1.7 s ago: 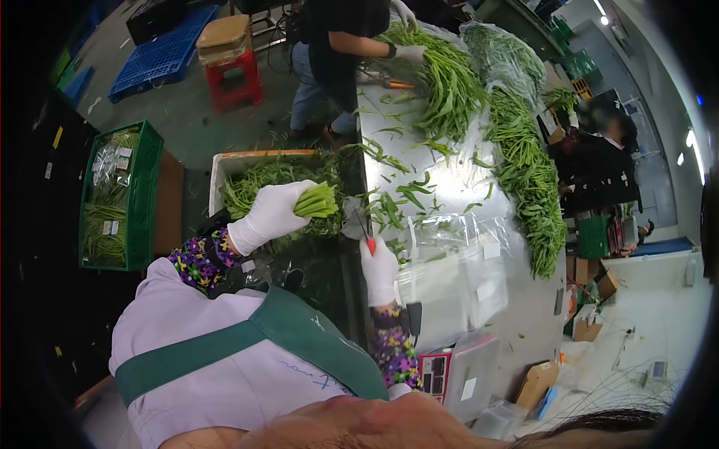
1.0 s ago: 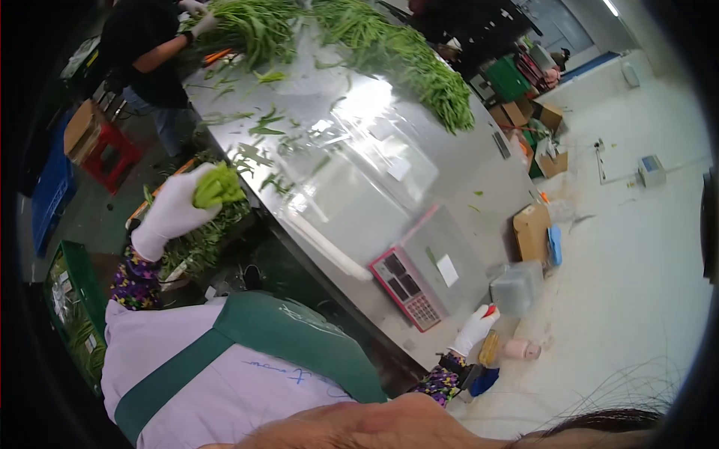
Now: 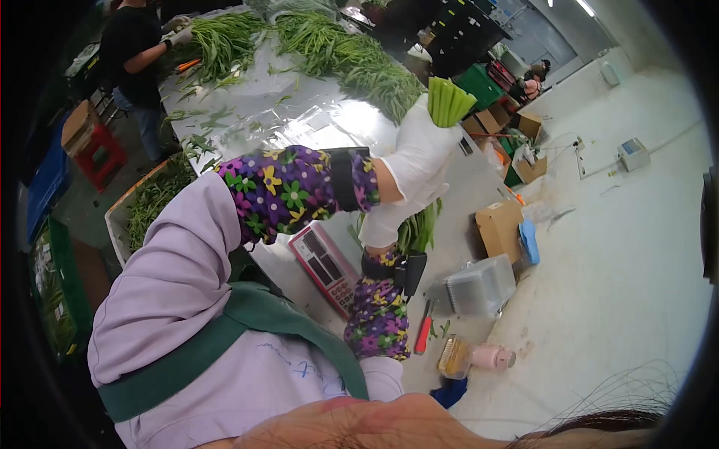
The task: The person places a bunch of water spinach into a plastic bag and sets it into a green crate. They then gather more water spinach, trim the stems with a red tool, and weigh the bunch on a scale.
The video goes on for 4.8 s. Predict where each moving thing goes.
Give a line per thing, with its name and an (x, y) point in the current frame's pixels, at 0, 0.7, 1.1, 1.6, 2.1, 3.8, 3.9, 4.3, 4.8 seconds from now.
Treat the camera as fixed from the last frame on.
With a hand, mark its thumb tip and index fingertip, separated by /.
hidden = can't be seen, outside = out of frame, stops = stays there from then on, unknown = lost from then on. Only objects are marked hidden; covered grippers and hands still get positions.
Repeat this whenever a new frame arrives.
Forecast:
bunch of water spinach: (433, 157) (436, 236) (440, 246) (446, 259) (418, 234) (382, 248) stops
left hand: (459, 131)/(454, 109) (311, 172)/(311, 163) (318, 176)/(317, 170) (312, 180)/(305, 174) (318, 209)/(318, 206) (344, 148)/(350, 128) (354, 124)/(356, 105) (421, 116)/(410, 108) (436, 178)/(426, 159)
right hand: (400, 162)/(433, 157) (485, 216)/(484, 211) (490, 229)/(486, 218) (500, 247)/(497, 237) (388, 218)/(403, 193) (423, 277)/(436, 266) (427, 284)/(437, 276) (445, 299)/(460, 289) (436, 331)/(449, 323)

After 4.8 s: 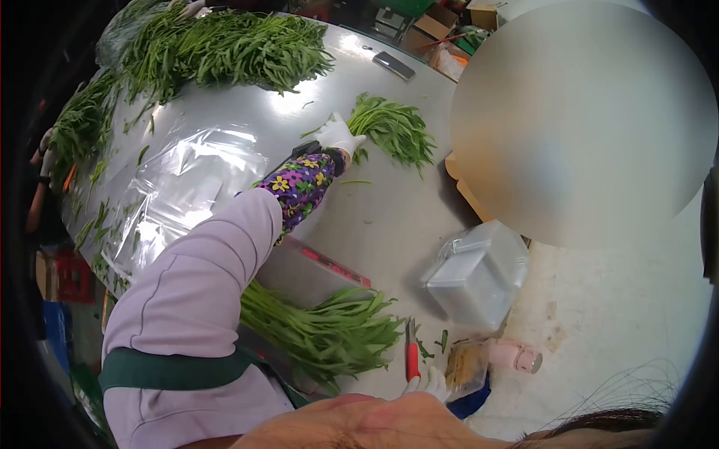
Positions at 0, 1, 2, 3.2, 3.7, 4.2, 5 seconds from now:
bunch of water spinach: (388, 127) (166, 53) (71, 328) (66, 335) (69, 332) (65, 328) (71, 308)
left hand: (363, 141)/(338, 121) (153, 61)/(177, 18) unknown
right hand: (416, 380)/(433, 367) (411, 388)/(426, 375) (82, 324)/(81, 310) (73, 321)/(73, 316) (73, 321)/(76, 315) (78, 312)/(78, 304) (80, 306)/(81, 292)

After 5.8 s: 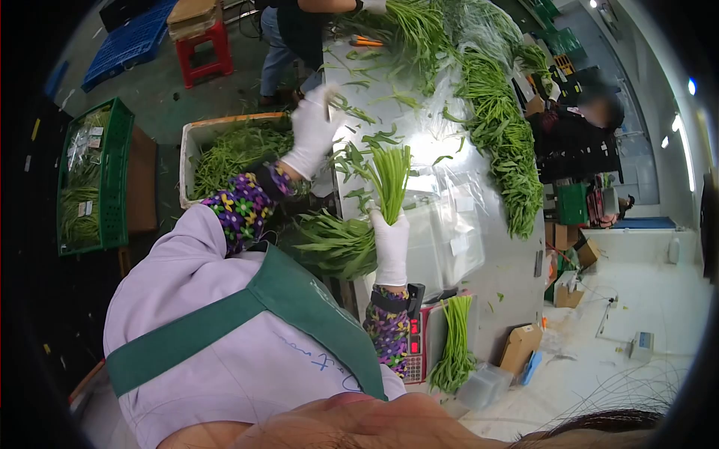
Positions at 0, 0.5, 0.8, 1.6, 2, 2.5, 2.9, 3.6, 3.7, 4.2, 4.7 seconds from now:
bunch of water spinach: (377, 216) (383, 222) (379, 216) (384, 215) (379, 217) (377, 213) (379, 212) (367, 215) (367, 209) (361, 217) (348, 184)
left hand: (346, 111)/(344, 107) (361, 196)/(365, 186) (358, 177)/(357, 171) (348, 199)/(343, 192) (323, 110)/(323, 105) (348, 170)/(340, 166) (315, 116)/(316, 118) (407, 179)/(415, 163) (413, 173)/(418, 158) (389, 240)/(402, 229) (400, 180)/(405, 168)
right hand: (372, 212)/(377, 203) (368, 214)/(378, 201) (371, 212)/(377, 204) (383, 212)/(383, 206) (381, 222)/(385, 207) (382, 214)/(381, 205) (378, 220)/(385, 205) (369, 203)/(372, 197) (359, 206)/(367, 195) (389, 202)/(402, 168) (387, 196)/(433, 175)

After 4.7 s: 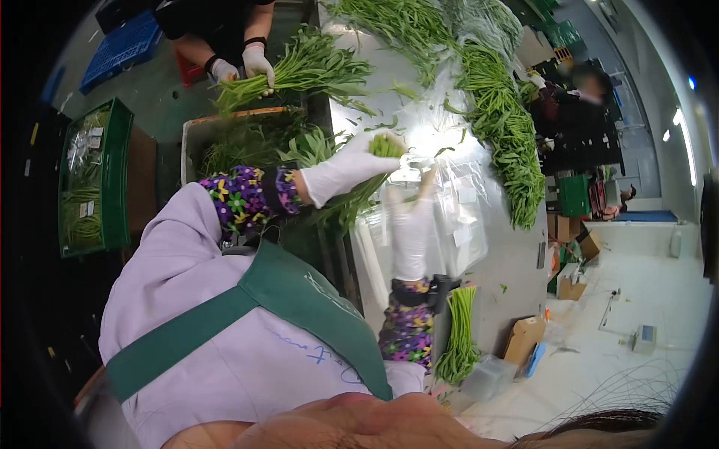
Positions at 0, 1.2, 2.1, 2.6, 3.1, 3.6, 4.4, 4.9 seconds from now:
bunch of water spinach: (351, 174) (445, 199) (452, 237) (457, 256) (479, 287) (489, 296) (491, 298) (487, 304)
left hand: (402, 169)/(408, 157) (327, 213)/(336, 204) (395, 188)/(414, 173) (405, 208)/(407, 212) (422, 269)/(444, 261) (445, 316)/(464, 313) (454, 308)/(464, 301) (453, 266)/(459, 265)
right hand: (390, 185)/(435, 165) (482, 219)/(483, 215) (485, 259)/(482, 247) (476, 280)/(478, 274) (503, 312)/(504, 308) (509, 314)/(510, 311) (506, 323)/(507, 319) (510, 336)/(509, 332)

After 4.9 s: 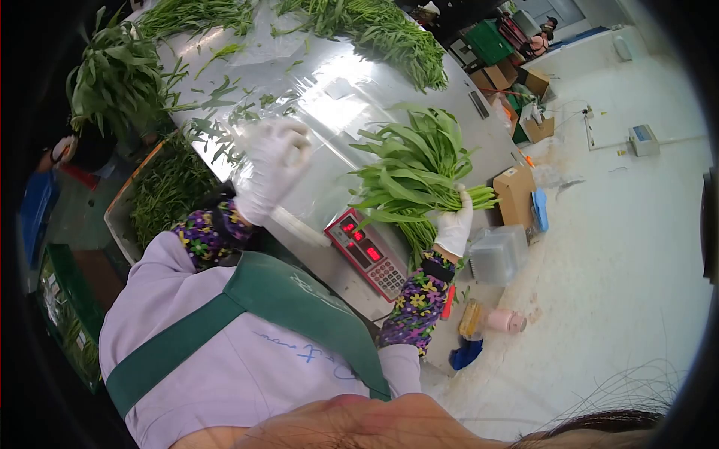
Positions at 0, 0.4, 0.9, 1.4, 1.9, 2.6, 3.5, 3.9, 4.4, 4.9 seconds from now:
bunch of water spinach: (424, 174) (518, 241) (432, 226) (432, 230) (424, 221) stops
stack of clear plastic bags: (315, 180) (315, 180) (315, 180) (315, 180) (315, 180) (315, 180) (315, 180) (269, 133) (274, 143) (288, 168)
left hand: (303, 150)/(304, 144) (240, 141)/(240, 124) (387, 215)/(421, 183) (381, 213)/(415, 188) (369, 183)/(388, 155) (334, 186)/(336, 175) (222, 151)/(218, 144) (218, 112)/(219, 108) (230, 102)/(233, 90) (227, 120)/(228, 116)
right hand: (470, 191)/(466, 188) (511, 233)/(528, 228) (390, 207)/(410, 194) (405, 232)/(442, 209) (460, 280)/(484, 273) (448, 269)/(464, 258) (306, 207)/(307, 198) (245, 142)/(250, 130) (266, 151)/(270, 144) (285, 178)/(292, 163)

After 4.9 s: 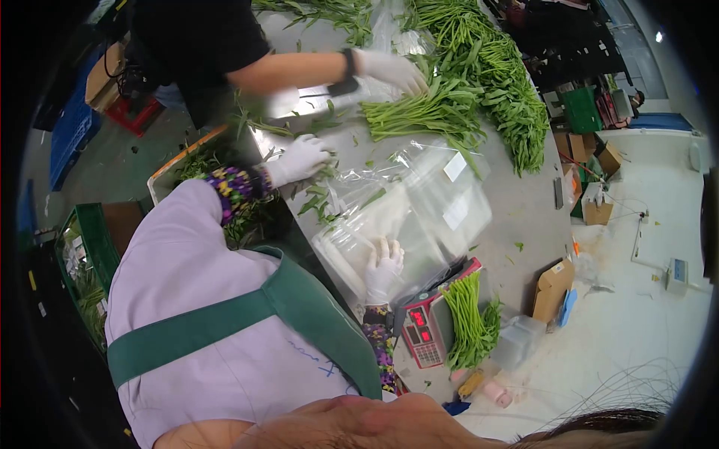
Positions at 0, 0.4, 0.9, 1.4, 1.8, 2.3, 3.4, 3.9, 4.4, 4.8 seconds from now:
bunch of water spinach: (427, 114) (427, 114) (427, 114) (431, 112) (432, 109) (428, 103) (425, 104) (420, 103) (415, 100) (423, 102)
stack of clear plastic bags: (376, 238) (375, 234) (363, 214) stops
left hand: (325, 168)/(327, 163) (329, 208)/(332, 188) (308, 151)/(309, 141) (396, 116)/(386, 102) (389, 109)/(387, 111) (389, 117)/(392, 119) (383, 114)/(380, 117) (383, 105)/(382, 107) (372, 100)/(368, 97) (373, 105)/(371, 99)
right hand: (373, 252)/(384, 238) (371, 255)/(384, 237) (375, 255)/(390, 240) (390, 260)/(399, 249) (397, 206)/(406, 195) (392, 129)/(392, 129) (395, 120)/(397, 133) (398, 125)/(392, 132) (397, 124)/(391, 135) (394, 118)/(400, 112)

